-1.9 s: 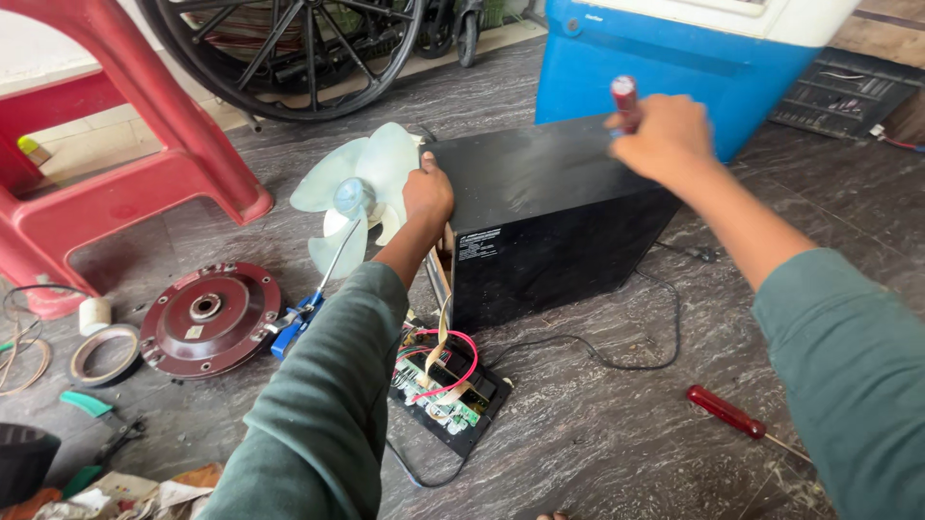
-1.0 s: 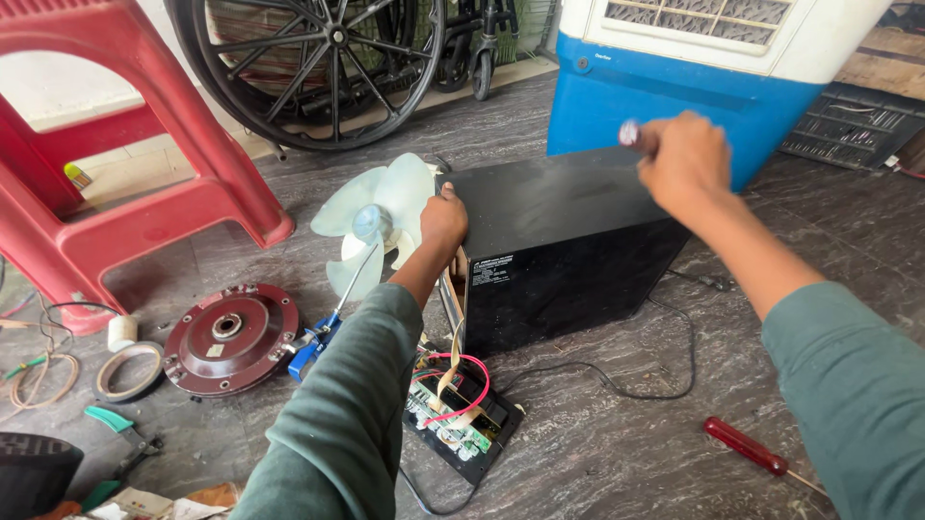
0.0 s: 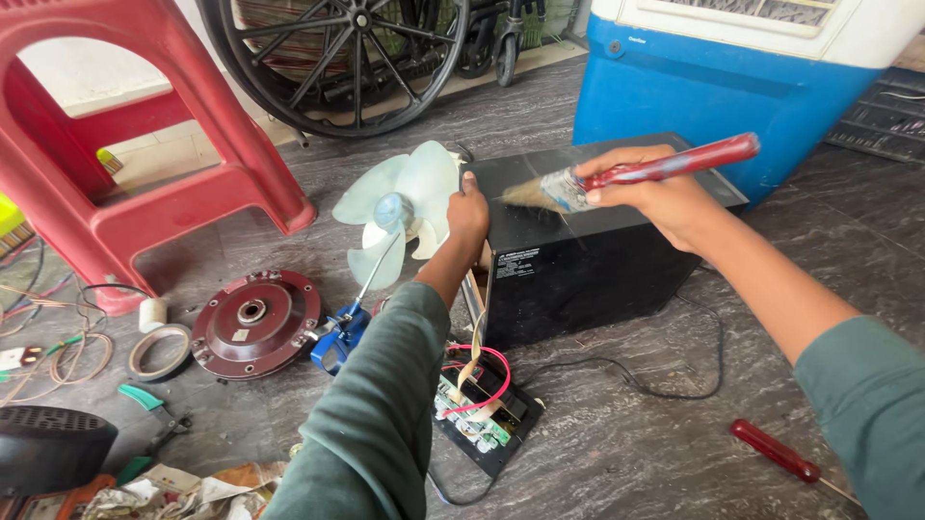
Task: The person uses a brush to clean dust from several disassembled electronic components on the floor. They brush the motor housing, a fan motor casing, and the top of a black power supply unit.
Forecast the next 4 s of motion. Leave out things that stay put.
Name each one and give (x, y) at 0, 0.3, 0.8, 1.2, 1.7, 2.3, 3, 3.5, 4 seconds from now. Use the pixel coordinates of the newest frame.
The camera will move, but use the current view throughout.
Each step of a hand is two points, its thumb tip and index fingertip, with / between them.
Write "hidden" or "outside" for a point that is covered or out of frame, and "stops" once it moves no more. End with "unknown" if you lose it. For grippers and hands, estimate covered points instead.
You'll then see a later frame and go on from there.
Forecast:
red-handled paintbrush: (614, 176) (672, 145) (562, 175) (627, 150) (586, 175) (596, 188) (599, 190) (598, 187) (541, 199)
left hand: (468, 173)/(470, 196) (469, 172)/(470, 194) (454, 184)/(491, 194) (457, 180)/(480, 200) stops
right hand: (601, 200)/(592, 183) (653, 169)/(651, 161) (534, 177)/(532, 177) (614, 132)/(610, 129) (573, 168)/(579, 175) (588, 183)/(600, 181) (597, 178)/(613, 189) (595, 179)/(612, 188) (541, 180)/(545, 197)

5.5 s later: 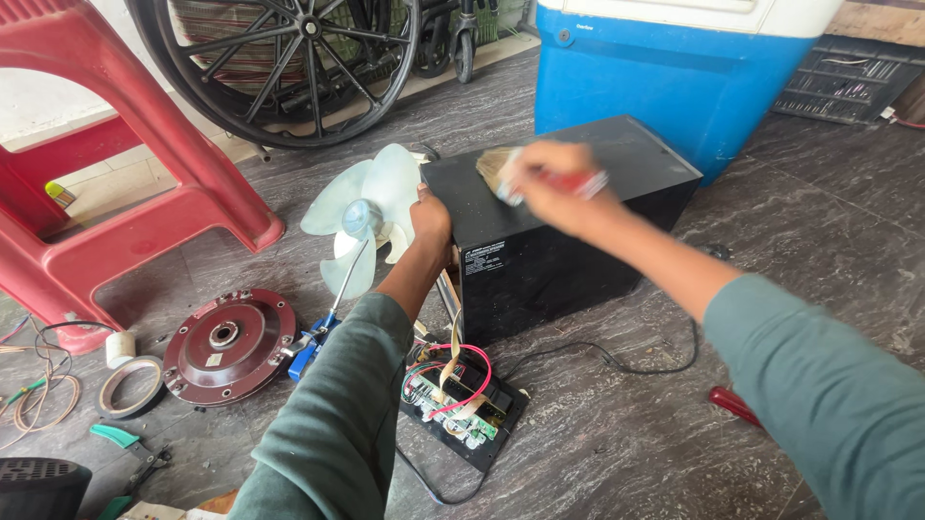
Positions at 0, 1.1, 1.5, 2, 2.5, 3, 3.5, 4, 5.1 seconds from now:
red-handled paintbrush: (535, 176) (577, 145) (548, 130) (602, 118) (443, 140) (676, 146) (530, 229) (710, 164) (715, 204)
left hand: (419, 185)/(439, 198) (418, 181)/(445, 190) (421, 183)/(448, 191) (423, 187)/(449, 200) (428, 185)/(458, 189) (423, 185)/(458, 198) (416, 177)/(451, 187) (421, 190)/(438, 209) (426, 180)/(439, 212)
right hand: (510, 174)/(518, 182) (566, 127)/(566, 143) (533, 120)/(534, 135) (588, 117)/(592, 141) (424, 142)/(422, 156) (665, 128)/(662, 143) (515, 221)/(518, 244) (702, 143)/(695, 159) (705, 193)/(718, 196)

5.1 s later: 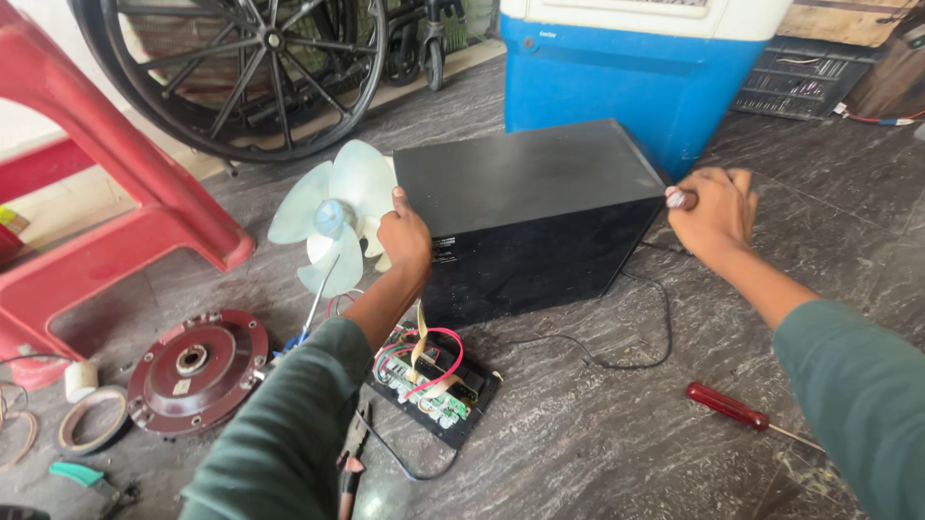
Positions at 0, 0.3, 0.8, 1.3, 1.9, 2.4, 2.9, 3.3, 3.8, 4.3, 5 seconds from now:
red-handled paintbrush: (682, 199) (700, 229) (705, 274) (721, 204) (596, 148) (675, 128) (654, 159) (603, 174) (571, 171) (651, 129) (603, 147)
black box-shaped power supply unit: (532, 224) (537, 227) (540, 229) (539, 219) (536, 219) (541, 215) (540, 215) (542, 214) (545, 214) (549, 212) (553, 215)
left hand: (394, 187)/(410, 219) (407, 230)/(421, 260) (395, 232)/(409, 252) (391, 210)/(407, 245) (394, 204)/(410, 237) (407, 194)/(417, 231) (407, 193)/(414, 231) (410, 194)/(417, 228) (407, 198)/(414, 228) (402, 200)/(424, 221) (405, 207)/(429, 218)
right hand: (672, 189)/(684, 192) (675, 183)/(686, 182) (674, 216)/(695, 191) (712, 137)/(711, 149) (564, 143)/(581, 86) (666, 77)/(672, 64) (628, 156)/(631, 138) (594, 172)/(591, 172) (560, 168)/(561, 173) (623, 136)/(636, 142) (577, 160)/(574, 158)

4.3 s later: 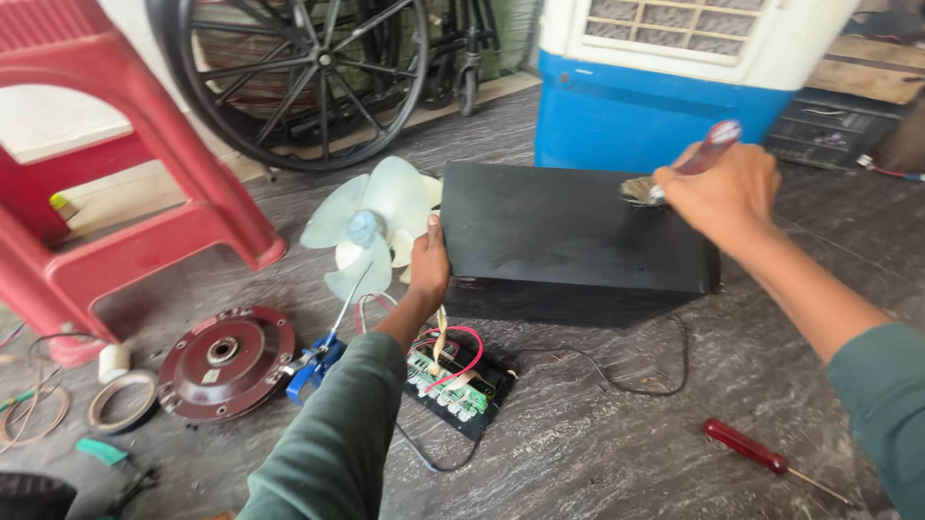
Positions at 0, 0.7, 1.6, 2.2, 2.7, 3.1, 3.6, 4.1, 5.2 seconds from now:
red-handled paintbrush: (682, 168) (631, 181) (589, 169) (554, 182) (560, 185) (541, 186) (534, 191) (566, 215) (565, 226)
black box-shaped power supply unit: (575, 240) (579, 242) (578, 241) (548, 235) stops
blue oil can with long spout: (315, 367) (315, 367) (315, 367) (315, 367) (315, 367) (315, 367) (311, 372) (314, 358) (292, 239)
left hand: (433, 218)/(451, 240) (435, 225)/(456, 237) (440, 218)/(460, 232) (437, 198)/(439, 222) (375, 326)/(374, 326) (361, 312)/(339, 285) (306, 364)/(276, 366) (282, 322)/(284, 344) (226, 178)/(238, 203)
right hand: (654, 173)/(667, 179) (609, 192)/(606, 190) (567, 182)/(565, 183) (545, 204)/(554, 177) (561, 209)/(573, 180) (547, 217)/(557, 171) (557, 220)/(553, 181) (561, 258)/(574, 204) (569, 291)/(591, 238)

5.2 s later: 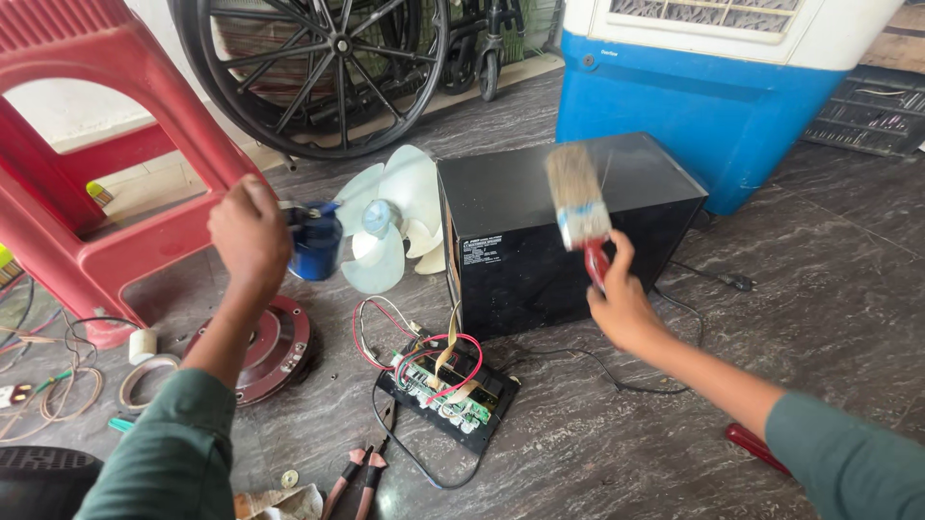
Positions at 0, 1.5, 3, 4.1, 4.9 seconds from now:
red-handled paintbrush: (585, 224) (655, 424) (655, 424) (659, 423) (676, 411)
blue oil can with long spout: (312, 240) (639, 299) (614, 316) (537, 365) (536, 376)
left hand: (252, 176)/(264, 199) (638, 266)/(622, 279) (610, 256)/(616, 287) (521, 353)/(517, 361) (519, 375)/(511, 376)
right hand: (589, 288)/(613, 234) (635, 218)/(626, 246) (611, 220)/(608, 243) (622, 477)/(597, 430) (656, 445)/(638, 388)

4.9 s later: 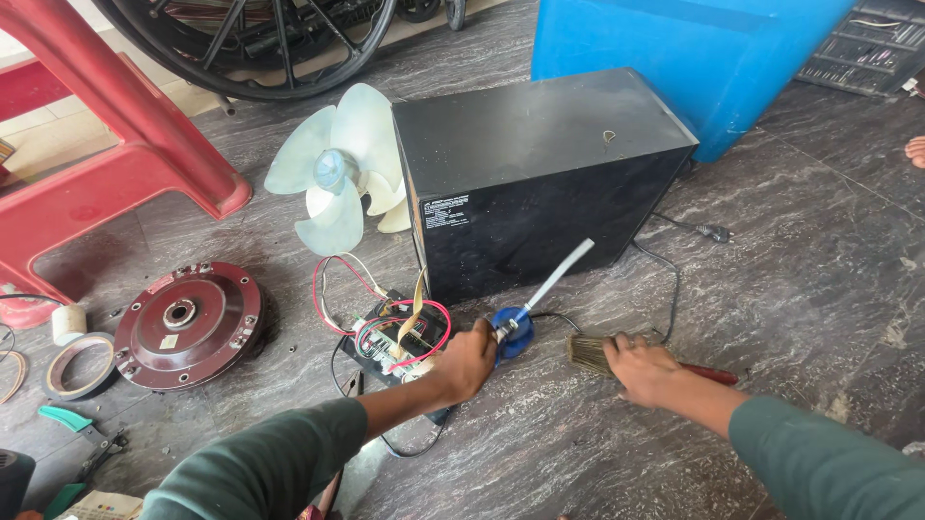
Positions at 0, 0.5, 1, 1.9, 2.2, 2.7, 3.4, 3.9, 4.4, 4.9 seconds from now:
red-handled paintbrush: (647, 364) (635, 367) (681, 303) (600, 107) (661, 76) (704, 72) (618, 181) (639, 195) (639, 130) (611, 104)
left hand: (492, 331)/(484, 332) (505, 288)/(494, 280) (440, 132)/(388, 142) (448, 134)/(423, 170) (448, 133)/(421, 171) (447, 134)/(418, 167) (449, 141)/(423, 177) (448, 144)/(423, 176) (473, 145)/(440, 113) (469, 190)/(467, 150)
right hand: (625, 393)/(610, 339) (642, 390)/(623, 338) (682, 267)/(671, 281) (604, 129)/(610, 101) (641, 77)/(645, 90) (660, 76)/(671, 87) (596, 188)/(591, 174) (606, 204)/(606, 174) (597, 146)/(601, 141) (558, 150)/(557, 158)

